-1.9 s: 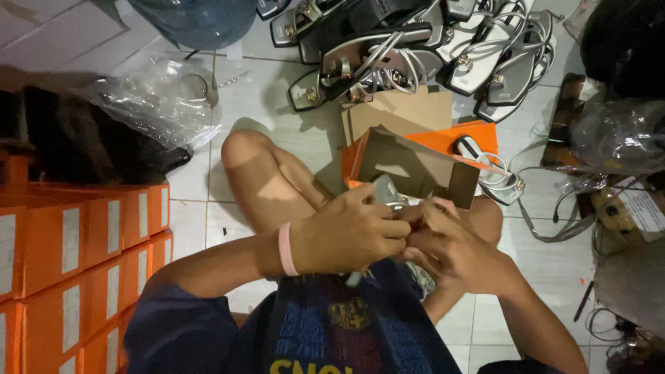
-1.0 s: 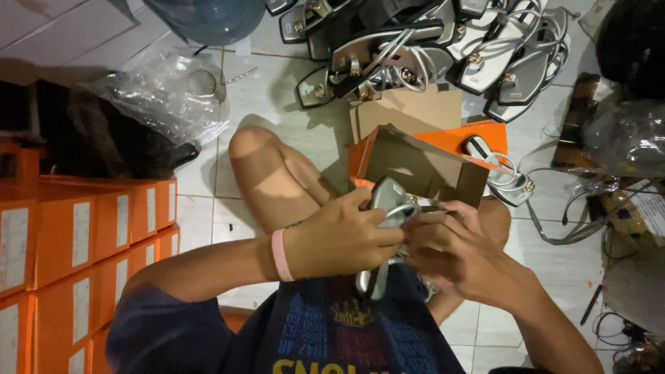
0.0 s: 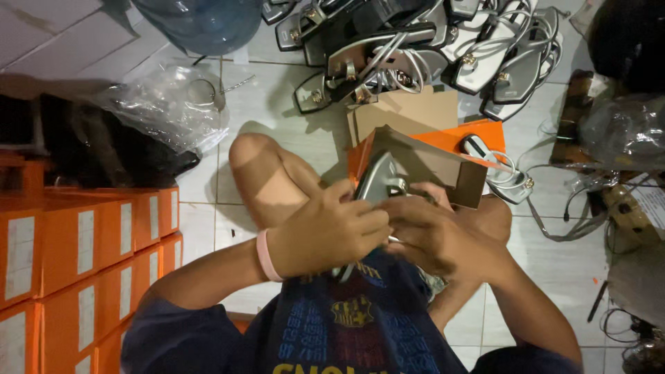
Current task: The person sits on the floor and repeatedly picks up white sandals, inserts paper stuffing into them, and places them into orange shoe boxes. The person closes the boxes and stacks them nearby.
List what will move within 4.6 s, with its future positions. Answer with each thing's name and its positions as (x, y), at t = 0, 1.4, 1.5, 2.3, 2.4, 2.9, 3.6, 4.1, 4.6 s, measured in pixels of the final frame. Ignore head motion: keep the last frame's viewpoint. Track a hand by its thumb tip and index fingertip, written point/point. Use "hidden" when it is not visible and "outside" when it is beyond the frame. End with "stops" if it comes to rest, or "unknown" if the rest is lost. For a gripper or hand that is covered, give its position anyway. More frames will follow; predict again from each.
white strappy sandal with gold ornament: (372, 203) (394, 207) (395, 209) (394, 201) (394, 202) (397, 180) (403, 195) (421, 188) (411, 201)
left hand: (370, 236)/(364, 233) (382, 243)/(372, 183) (381, 245)/(371, 185) (374, 243)/(365, 176) (372, 245)/(365, 178) (380, 203)/(386, 184) (386, 232)/(383, 219) (402, 235)/(396, 221) (394, 239)/(385, 226)
right hand: (392, 255)/(381, 234) (436, 203)/(434, 193) (427, 210)/(426, 197) (441, 193)/(440, 176) (438, 185)/(448, 165) (417, 199)/(410, 180) (422, 232)/(406, 219) (416, 232)/(407, 213) (441, 243)/(424, 225)

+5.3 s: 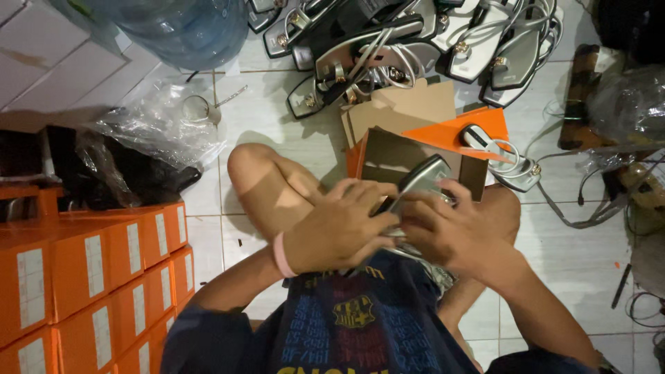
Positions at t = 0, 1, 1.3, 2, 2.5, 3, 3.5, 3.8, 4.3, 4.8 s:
white strappy sandal with gold ornament: (407, 197) (402, 215) (407, 203) (406, 205) (414, 207) (400, 217) (409, 199) (411, 203) (423, 208) (397, 174)
left hand: (393, 250)/(386, 224) (376, 237)/(378, 231) (394, 232)/(391, 213) (375, 232)/(370, 220) (395, 239)/(397, 218) (358, 233)/(381, 178) (380, 246)/(389, 198) (383, 257)/(389, 206) (383, 260)/(395, 208) (365, 233)/(366, 181)
right hand: (416, 242)/(400, 229) (421, 253)/(407, 237) (423, 241)/(410, 229) (432, 239)/(431, 226) (425, 243)/(418, 228) (444, 227)/(448, 218) (445, 185)/(456, 170) (447, 190)/(457, 182) (511, 197)/(507, 179) (559, 178)/(558, 180)

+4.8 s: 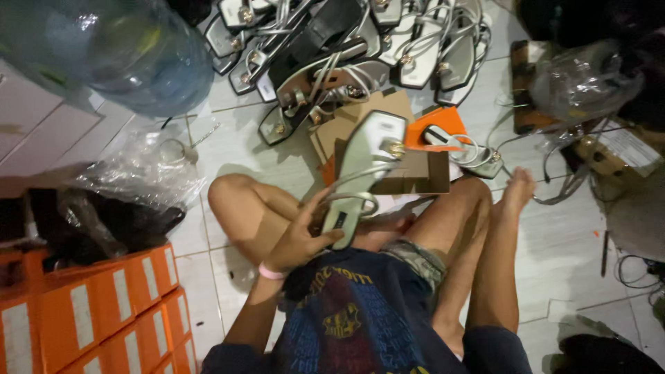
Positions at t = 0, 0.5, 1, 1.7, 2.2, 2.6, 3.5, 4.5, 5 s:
white strappy sandal with gold ornament: (362, 177) (357, 177) (347, 180) (326, 190) (329, 201) (330, 222) (335, 236) hidden hidden
white strappy sandal with gold ornament: (463, 151) (494, 145) (435, 170) (390, 170) (391, 157) (386, 160) (396, 164) (357, 225) (359, 220)
orange shoe box with brown interior: (400, 170) (400, 170) (400, 170) (400, 170) (398, 158) (396, 159) (389, 159) (395, 164) (395, 164)
left hand: (341, 236)/(335, 188) (344, 233)/(339, 189) (308, 224)/(321, 190) (283, 241)/(298, 201) (293, 240)/(297, 211) (296, 245)/(307, 222) (307, 246)/(316, 233) (360, 223)/(368, 206) (372, 238)/(361, 225)
right hand: (515, 159)/(515, 161) (538, 141)/(541, 134) (468, 166)/(450, 148) (378, 152)/(370, 142) (426, 175)/(410, 150) (400, 164)/(404, 145) (427, 159)/(432, 153) (378, 230)/(372, 215) (373, 236)/(362, 225)

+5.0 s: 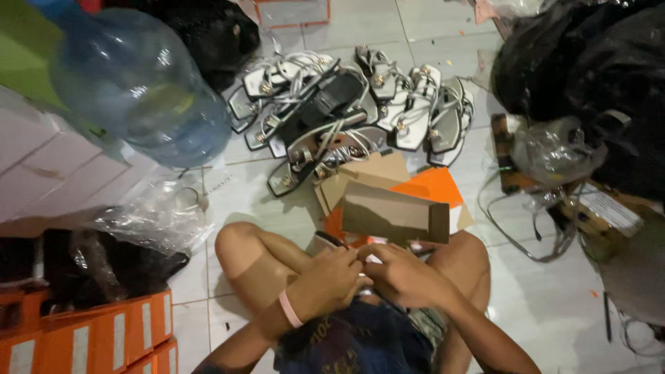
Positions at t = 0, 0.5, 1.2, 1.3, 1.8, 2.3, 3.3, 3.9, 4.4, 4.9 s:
white strappy sandal with gold ornament: (359, 265) (357, 272) (368, 279) (369, 274) (366, 282) (353, 272) (352, 264) (347, 246) (345, 249) (342, 265)
left hand: (371, 284)/(360, 272) (354, 305)/(342, 293) (359, 304)/(354, 296) (368, 296)/(361, 288) (356, 306)/(351, 303) (361, 294)/(354, 290) (349, 287)/(346, 279) (348, 269)/(346, 261) (341, 275)/(341, 268) (342, 287)/(338, 279)
right hand: (372, 283)/(361, 272) (398, 301)/(386, 289) (398, 312)/(394, 304) (395, 293)/(400, 288) (393, 307)/(394, 301) (392, 298)/(372, 287) (372, 290)/(376, 284) (371, 274)/(355, 255) (380, 275)/(373, 268) (383, 287)/(371, 275)

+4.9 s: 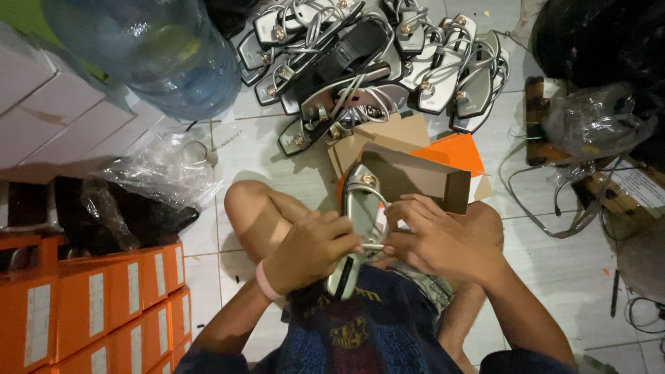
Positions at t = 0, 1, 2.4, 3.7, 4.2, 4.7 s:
white strappy sandal with gold ornament: (359, 231) (388, 223) (383, 230) (376, 208) (378, 204) (364, 203)
left hand: (358, 253)/(355, 245) (372, 250)/(375, 232) (378, 230)/(381, 221) (346, 203)/(348, 182) (344, 205)/(344, 188) (365, 214)/(366, 201)
right hand: (401, 255)/(388, 242) (393, 253)/(392, 241) (409, 233)/(391, 209) (413, 243)/(408, 210) (425, 244)/(416, 207) (380, 214)/(372, 194)

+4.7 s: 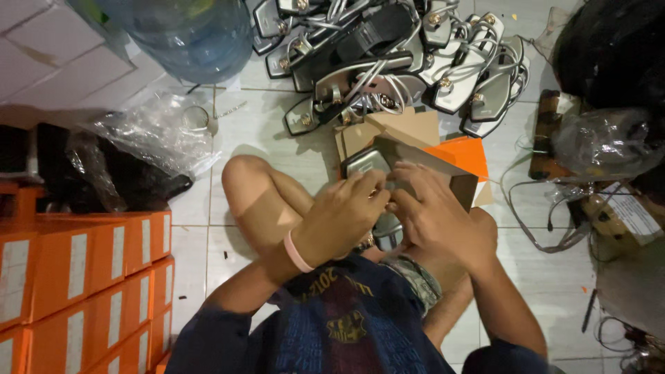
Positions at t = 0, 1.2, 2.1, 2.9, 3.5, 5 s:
white strappy sandal with gold ornament: (336, 240) (336, 240) (341, 243) (364, 243) (407, 189) (401, 180)
white strappy sandal with gold ornament: (378, 197) (376, 213) (421, 177) (383, 202) hidden hidden
orange shoe box with brown interior: (424, 175) (424, 175) (425, 180) (397, 197) (403, 190) (402, 181)
left hand: (379, 209)/(382, 196) (362, 216)/(359, 204) (309, 265)/(314, 237) (337, 251)/(335, 233) (379, 203)/(388, 186) (351, 189)/(339, 181)
right hand: (393, 211)/(387, 189) (398, 243)/(395, 244) (451, 184)/(449, 166) (402, 196)/(402, 184) (439, 182)/(454, 164) (439, 214)/(447, 177)

